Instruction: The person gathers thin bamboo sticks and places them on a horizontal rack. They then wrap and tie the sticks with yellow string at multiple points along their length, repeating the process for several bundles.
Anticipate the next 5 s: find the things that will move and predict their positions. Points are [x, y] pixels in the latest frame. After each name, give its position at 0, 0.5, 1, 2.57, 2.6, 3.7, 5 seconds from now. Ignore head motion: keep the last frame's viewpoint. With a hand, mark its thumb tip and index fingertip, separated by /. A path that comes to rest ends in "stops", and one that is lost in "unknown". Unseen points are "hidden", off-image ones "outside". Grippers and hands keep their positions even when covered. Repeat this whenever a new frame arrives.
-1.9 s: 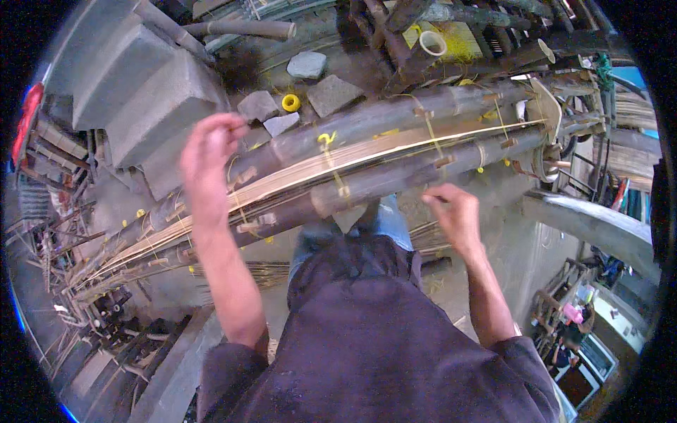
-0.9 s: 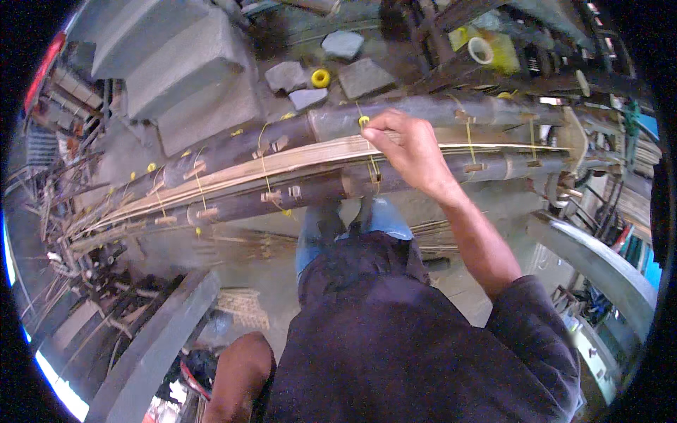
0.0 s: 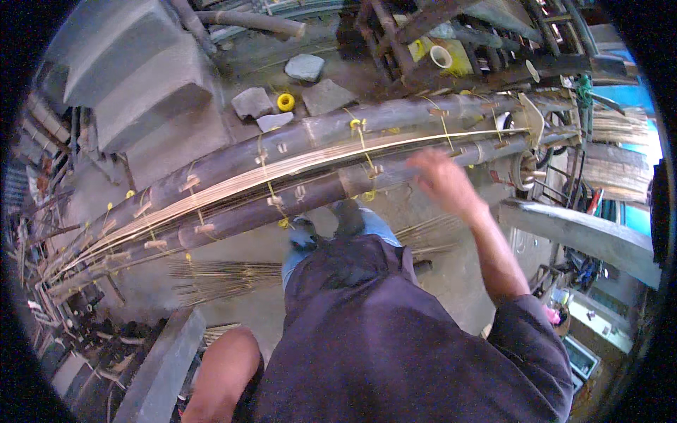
yellow string bundle: [382, 95] [386, 100] [391, 216] hidden hidden hidden hidden
yellow string bundle: [284, 223] [284, 223] [284, 223] [235, 89] [261, 69] [193, 153] [193, 153]
yellow string bundle: hidden hidden [242, 143] [242, 143] [242, 143] [323, 306] [253, 234]
yellow string bundle: hidden hidden hidden hidden hidden [149, 188] [147, 106]
yellow string bundle: [188, 256] [188, 256] [188, 256] [188, 256] [188, 256] hidden [237, 249]
left hand: [309, 201]/[309, 180] [354, 159]/[346, 154] [352, 154]/[344, 150] [272, 188]/[268, 186] [270, 189]/[266, 187] [197, 202]/[199, 188] [160, 134]/[164, 120]
right hand: [415, 180]/[409, 167] [389, 147]/[384, 143] [339, 158]/[341, 161] [262, 140]/[265, 135] [260, 163]/[264, 159] [205, 258]/[212, 256] [186, 274]/[196, 254]

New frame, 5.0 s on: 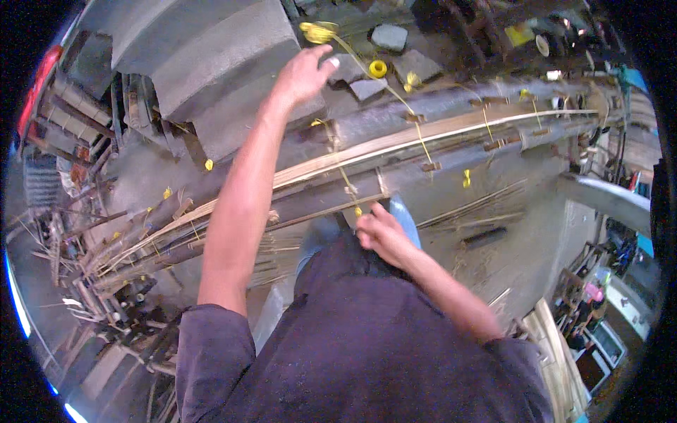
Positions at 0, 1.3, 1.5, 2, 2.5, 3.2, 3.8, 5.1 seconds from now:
yellow string bundle: [317, 32] [313, 82] [306, 120] stops
yellow string bundle: [359, 213] [407, 193] [413, 191] [413, 191] [413, 191] [413, 191] hidden hidden
yellow string bundle: hidden hidden hidden hidden hidden hidden [198, 130] [180, 173]
left hand: [332, 66]/[326, 55] [310, 93]/[309, 99] [241, 121]/[243, 111] [170, 216]/[177, 207] [190, 228]/[197, 220] [201, 201]/[205, 189] [252, 191]/[249, 188] [192, 225]/[194, 215]
right hand: [366, 229]/[363, 209] [349, 161]/[347, 156] [360, 157]/[362, 153] [326, 234]/[326, 230] [357, 157]/[362, 153] [287, 249]/[294, 234] [217, 140]/[227, 144] [195, 257]/[194, 253]

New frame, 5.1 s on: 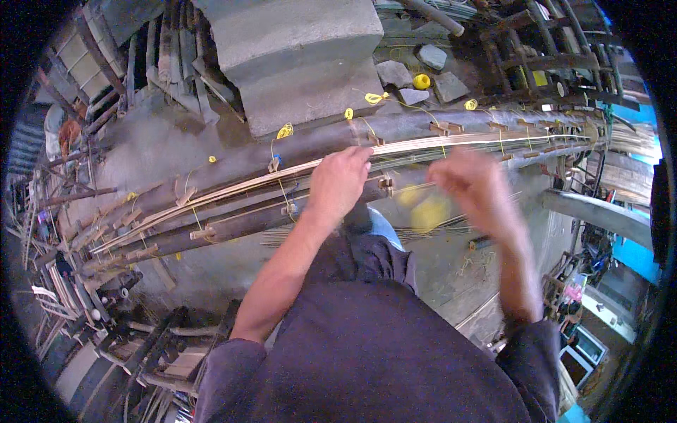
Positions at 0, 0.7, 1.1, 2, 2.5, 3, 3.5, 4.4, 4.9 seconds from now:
yellow string bundle: [410, 107] [410, 107] [360, 197] [412, 205] [418, 199] [425, 193] [425, 193] hidden hidden
yellow string bundle: [349, 113] [394, 92] [336, 272] [400, 208] [373, 185] [390, 58] [390, 252] hidden hidden
yellow string bundle: [423, 206] hidden hidden [386, 106] [386, 106] [386, 106] [386, 106] [386, 106] hidden
yellow string bundle: hidden hidden hidden hidden hidden [300, 224] hidden hidden [276, 251]
left hand: [369, 163]/[366, 153] [360, 150]/[358, 152] [360, 53]/[351, 83] [393, 206]/[385, 199] [429, 154]/[396, 144] [289, 117]/[275, 102] [386, 136]/[363, 136] [269, 292]/[276, 277] [278, 186]/[276, 167]
right hand: [418, 189]/[412, 186] [411, 79]/[393, 101] [346, 250]/[352, 247] [438, 219]/[427, 196] [382, 176]/[379, 168] [388, 69]/[378, 80] [389, 225]/[396, 234] [318, 343]/[301, 326] [284, 241]/[286, 236]

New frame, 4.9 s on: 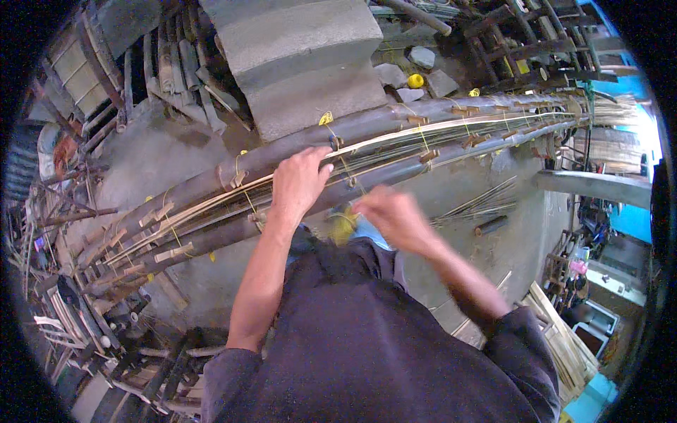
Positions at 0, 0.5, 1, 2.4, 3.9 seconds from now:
yellow string bundle: [326, 118] [326, 118] [304, 249] hidden hidden
yellow string bundle: [343, 225] [321, 128] [301, 42] [301, 128] hidden
yellow string bundle: [243, 152] [243, 152] [243, 152] [202, 161] [156, 204]
left hand: [333, 165]/[328, 149] [340, 161]/[332, 158] [326, 94]/[322, 113] [243, 192]/[245, 196] [189, 222]/[191, 220]
right hand: [352, 212]/[351, 209] [307, 106]/[313, 109] [322, 242]/[325, 236] [254, 269]/[256, 263] [171, 168]/[180, 171]

